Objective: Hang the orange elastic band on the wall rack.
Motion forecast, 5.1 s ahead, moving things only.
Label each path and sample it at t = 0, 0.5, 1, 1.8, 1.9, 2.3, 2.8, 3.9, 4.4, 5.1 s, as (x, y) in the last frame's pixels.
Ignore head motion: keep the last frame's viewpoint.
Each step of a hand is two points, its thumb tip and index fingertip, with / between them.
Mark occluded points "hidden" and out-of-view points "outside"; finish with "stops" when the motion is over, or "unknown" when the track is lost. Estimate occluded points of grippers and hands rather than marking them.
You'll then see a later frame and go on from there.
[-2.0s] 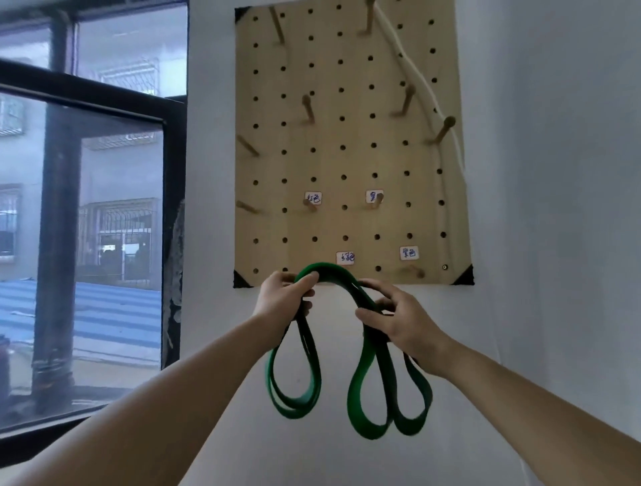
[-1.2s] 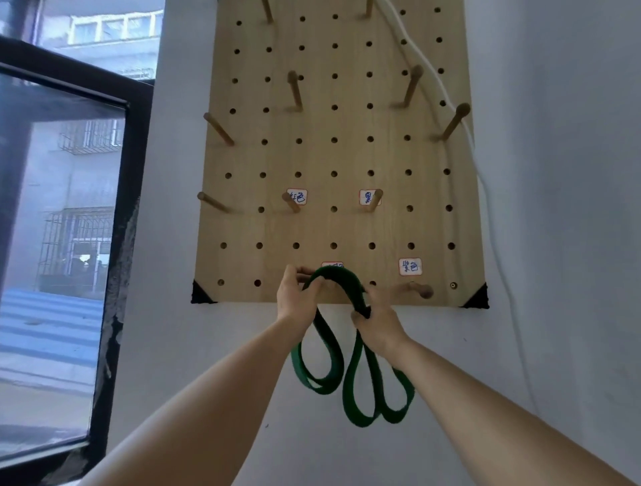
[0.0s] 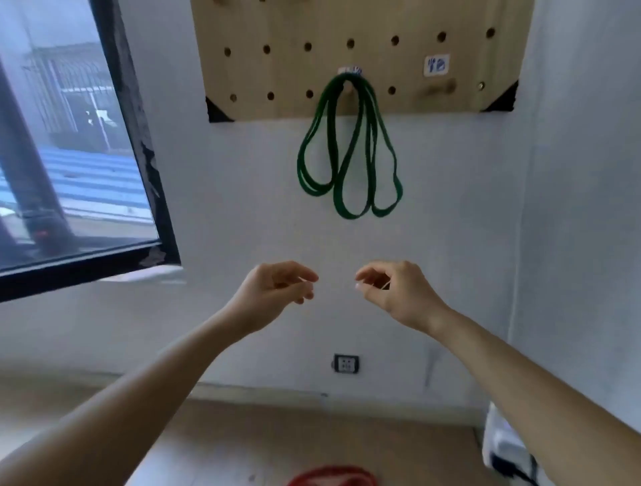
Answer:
orange elastic band: (334, 476) (334, 476) (320, 471) (330, 457) (333, 446) (316, 418) (319, 345) (289, 17) (300, 50) (299, 33)
left hand: (306, 289)/(314, 284) (292, 485)/(296, 481) outside (313, 464)/(309, 459) (323, 449)/(321, 444) (325, 407)/(327, 397) (311, 338)/(314, 330) outside outside (282, 83)/(290, 79)
right hand: (358, 288)/(358, 285) (354, 481)/(354, 478) outside/(362, 459) (355, 475)/(357, 442) (343, 458)/(339, 425) (340, 411)/(344, 410) (334, 294)/(334, 301) outside outside (340, 77)/(338, 70)

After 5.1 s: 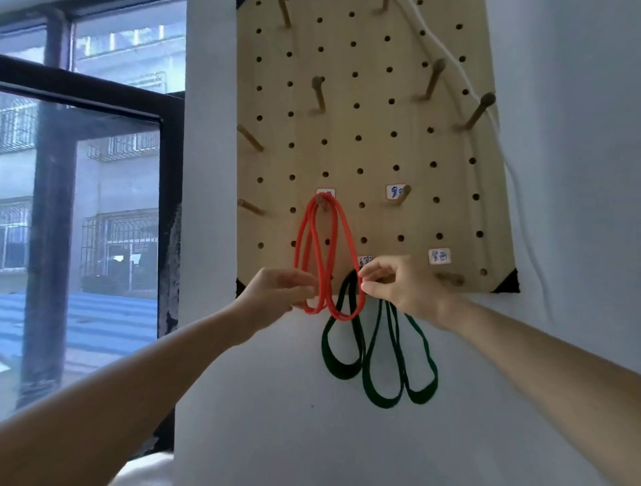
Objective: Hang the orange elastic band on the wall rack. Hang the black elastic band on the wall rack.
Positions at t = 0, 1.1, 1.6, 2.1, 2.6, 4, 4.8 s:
left hand: (311, 293)/(318, 289) outside outside unknown
right hand: (362, 287)/(359, 280) outside unknown

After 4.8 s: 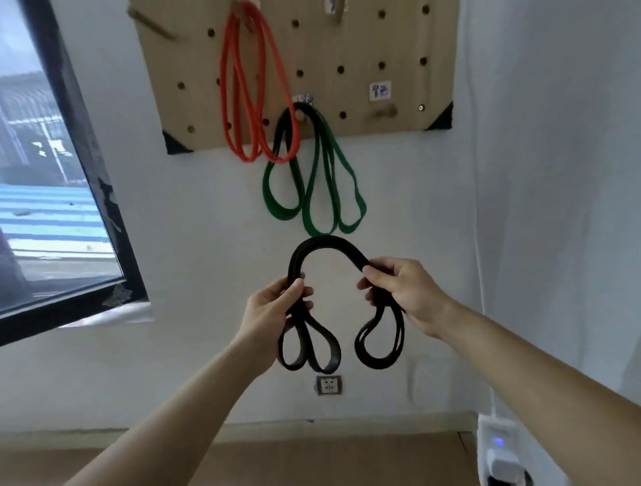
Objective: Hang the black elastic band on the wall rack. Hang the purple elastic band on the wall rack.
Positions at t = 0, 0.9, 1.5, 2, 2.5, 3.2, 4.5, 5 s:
black elastic band: (339, 301) (350, 46) (347, 83) (345, 82) (333, 88) (345, 113) stops
left hand: (300, 282)/(307, 280) outside/(331, 7) (331, 44)/(320, 75) (303, 69)/(305, 62) (303, 113)/(313, 74) (276, 129)/(286, 114) outside outside
right hand: (366, 271)/(359, 272) outside (339, 59)/(341, 63) (374, 70)/(372, 87) (336, 111)/(339, 91) (361, 117)/(364, 114) outside outside

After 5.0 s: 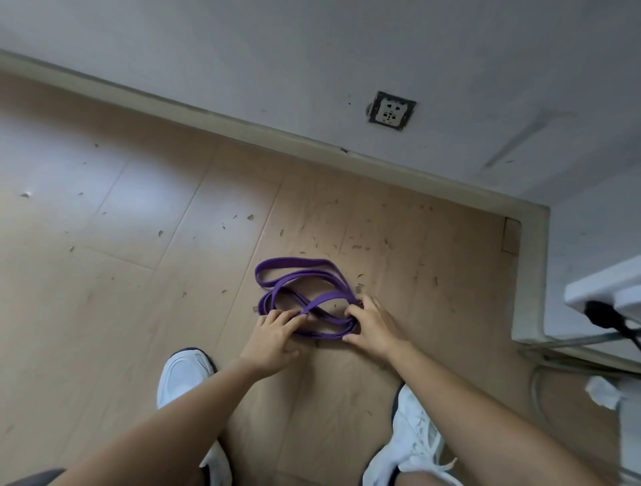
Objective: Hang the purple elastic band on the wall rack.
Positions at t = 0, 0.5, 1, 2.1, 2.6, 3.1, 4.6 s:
purple elastic band: (307, 298) (311, 307) (406, 328) (483, 282) outside hidden hidden
left hand: (300, 355)/(304, 317) (335, 344)/(328, 315) (397, 350)/(383, 313) (365, 141)/(350, 151) outside/(570, 167) unknown
right hand: (342, 339)/(347, 318) (336, 333)/(351, 325) (403, 358)/(407, 326) (492, 290)/(489, 241) outside unknown

